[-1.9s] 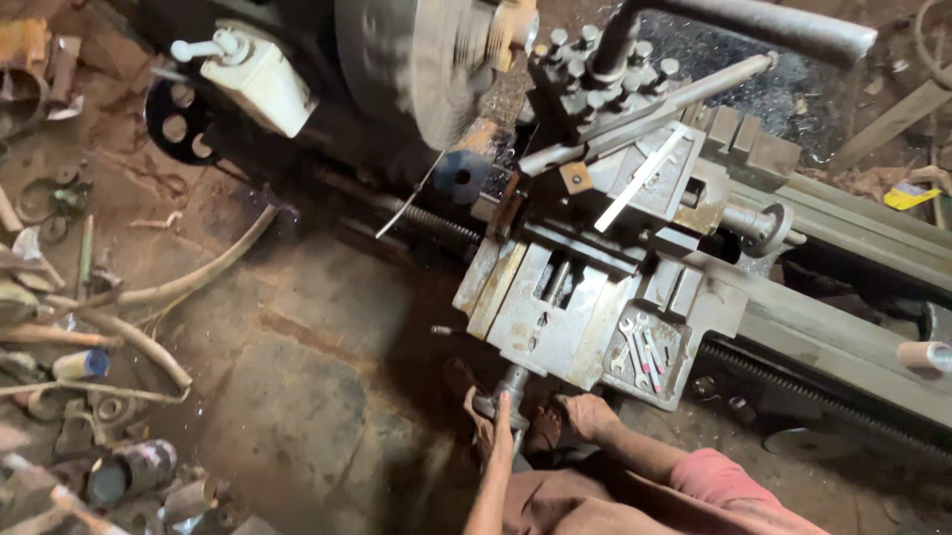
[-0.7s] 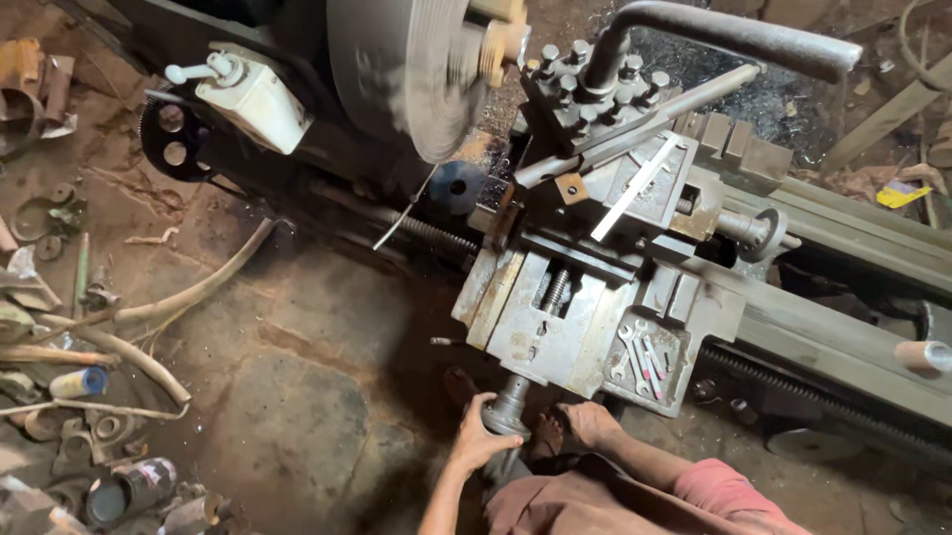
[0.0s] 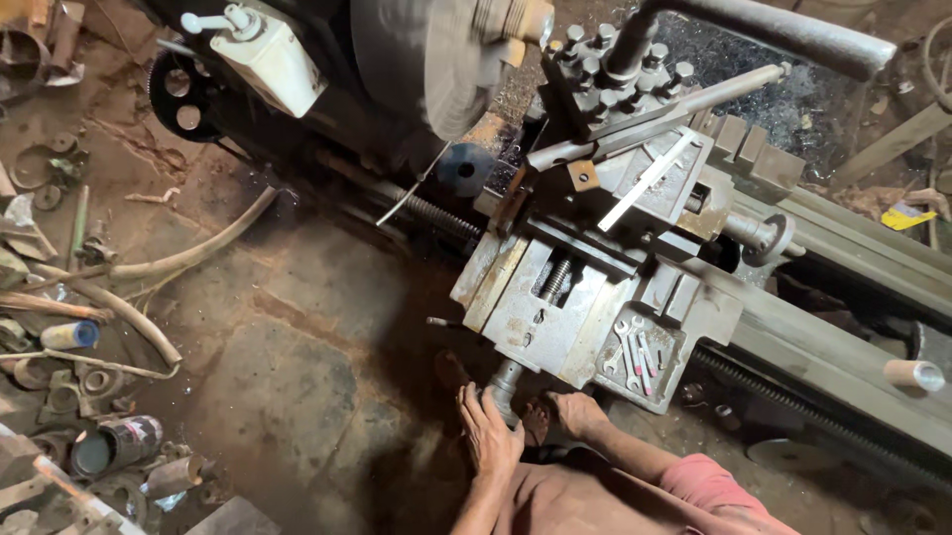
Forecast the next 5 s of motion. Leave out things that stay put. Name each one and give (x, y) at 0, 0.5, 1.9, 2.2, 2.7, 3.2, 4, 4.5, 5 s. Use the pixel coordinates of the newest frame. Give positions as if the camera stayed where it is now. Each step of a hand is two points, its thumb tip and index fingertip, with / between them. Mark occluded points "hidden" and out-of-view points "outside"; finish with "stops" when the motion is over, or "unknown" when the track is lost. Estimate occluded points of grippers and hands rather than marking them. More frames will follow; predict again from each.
left hand: (523, 420)/(489, 384) (495, 397)/(486, 375) (511, 416)/(481, 379) (521, 418)/(477, 385) (512, 420)/(463, 359) (528, 419)/(468, 401) (495, 418)/(465, 394) (486, 387)/(469, 386) (507, 422)/(483, 407)

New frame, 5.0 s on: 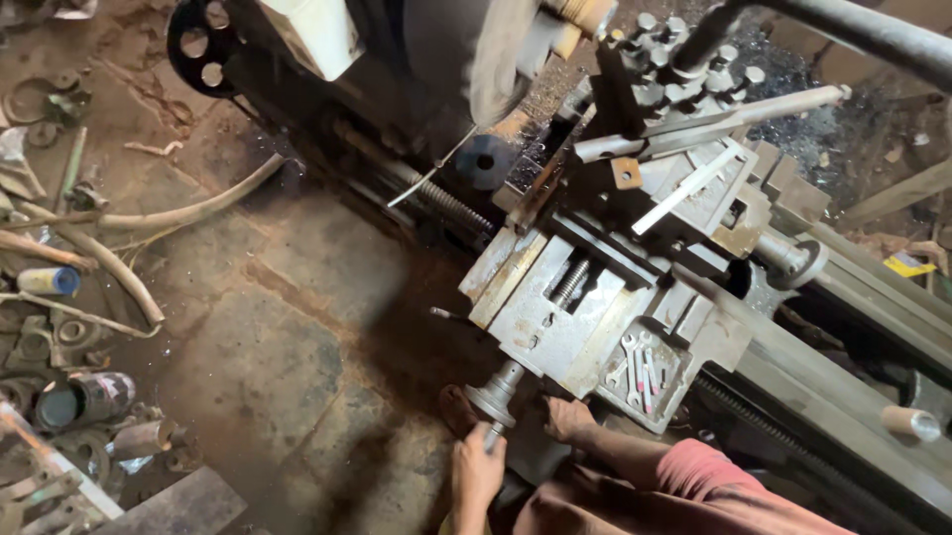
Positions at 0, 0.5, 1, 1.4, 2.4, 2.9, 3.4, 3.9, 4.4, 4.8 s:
left hand: (500, 424)/(476, 407) (483, 433)/(466, 413) (452, 398)/(451, 375) (480, 391)/(467, 372) (494, 403)/(488, 406) (472, 364)/(483, 413) (459, 364)/(453, 366) (521, 419)/(475, 396) (483, 390)/(471, 378) (462, 363)/(498, 407)
right hand: (523, 415)/(521, 377) (548, 460)/(501, 409) (468, 417)/(449, 362) (453, 416)/(441, 365) (446, 384)/(455, 370) (495, 446)/(469, 390) (470, 411)/(460, 390) (448, 408)/(452, 393) (514, 442)/(482, 402) (499, 423)/(457, 391)

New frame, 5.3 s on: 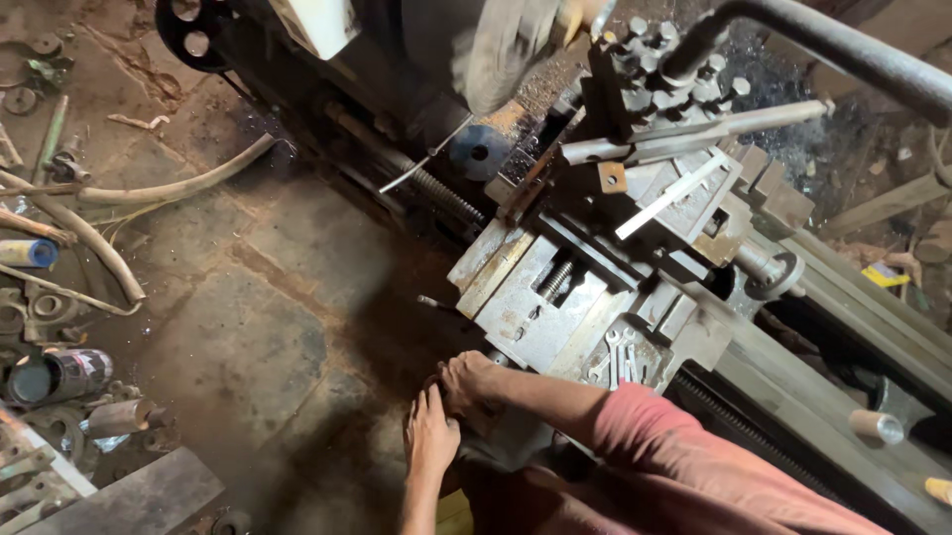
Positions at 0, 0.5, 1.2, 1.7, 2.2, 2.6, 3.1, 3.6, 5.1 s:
left hand: (444, 403)/(433, 368) (463, 372)/(447, 355) (466, 407)/(454, 404) (475, 402)/(461, 414) (479, 400)/(463, 409) (491, 405)/(478, 420) (471, 395)/(451, 384) (496, 410)/(486, 401) (474, 399)/(462, 356)
right hand: (438, 408)/(434, 362) (433, 400)/(412, 367) (475, 415)/(464, 381) (562, 451)/(596, 437) (559, 441)/(557, 426) (551, 431)/(572, 438) (554, 433)/(567, 414) (438, 409)/(436, 383) (501, 436)/(497, 410)

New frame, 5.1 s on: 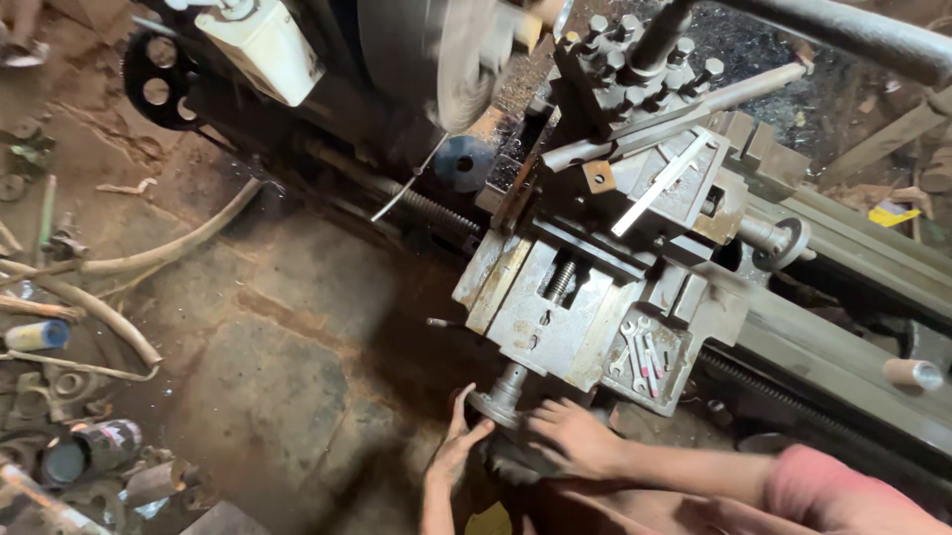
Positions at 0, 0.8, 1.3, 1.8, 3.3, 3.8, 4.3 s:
left hand: (499, 414)/(480, 371) (518, 427)/(487, 379) (522, 421)/(487, 375) (523, 430)/(487, 388) (502, 426)/(485, 416) (527, 440)/(510, 429) (519, 429)/(502, 427)
right hand: (532, 448)/(524, 422) (641, 411)/(643, 433) (636, 421)/(637, 425) (633, 417)/(634, 409) (619, 402)/(613, 416) (570, 428)/(590, 409) (580, 440)/(578, 406)

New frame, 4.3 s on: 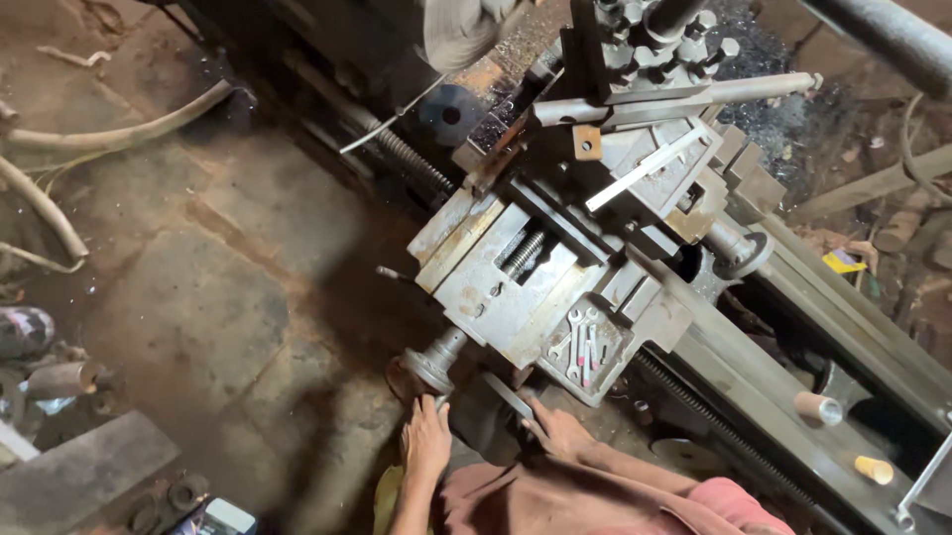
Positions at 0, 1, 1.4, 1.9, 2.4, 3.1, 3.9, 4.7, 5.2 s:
left hand: (449, 393)/(432, 388) (441, 393)/(426, 375) (425, 383)/(409, 344) (421, 366)/(424, 345) (467, 377)/(422, 358) (428, 355)/(451, 382) (431, 391)/(410, 342) (408, 364)/(429, 337) (432, 366)/(422, 346)
right hand: (504, 414)/(510, 381) (493, 400)/(503, 366) (489, 396)/(500, 375) (488, 394)/(501, 366) (485, 396)/(500, 368) (489, 396)/(499, 363) stops

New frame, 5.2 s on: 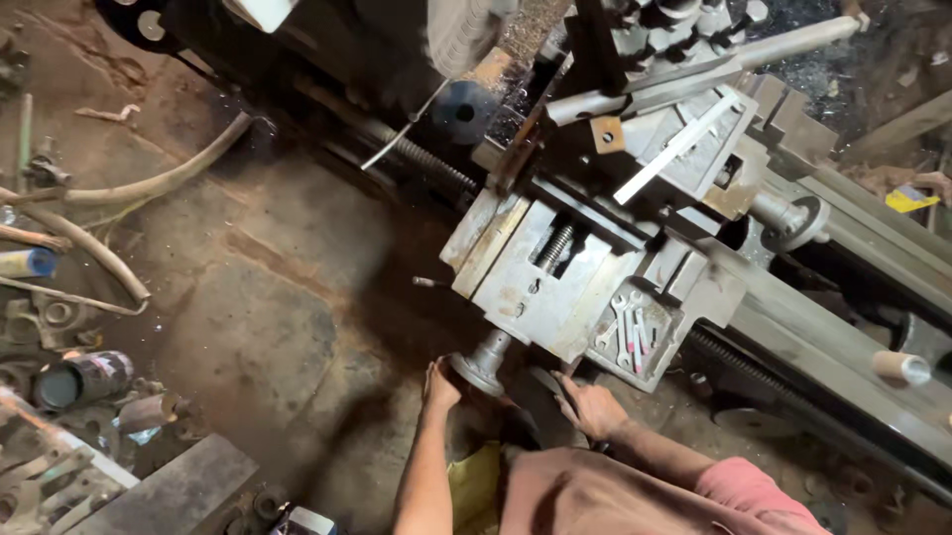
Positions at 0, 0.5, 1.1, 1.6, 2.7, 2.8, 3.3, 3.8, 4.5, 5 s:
left hand: (480, 368)/(467, 348) (516, 367)/(458, 357) (495, 368)/(495, 395) (466, 343)/(501, 398) (462, 372)/(464, 347) (472, 372)/(469, 352) (504, 397)/(499, 395) (485, 385)/(468, 387) (473, 369)/(470, 363) (499, 381)/(462, 335)

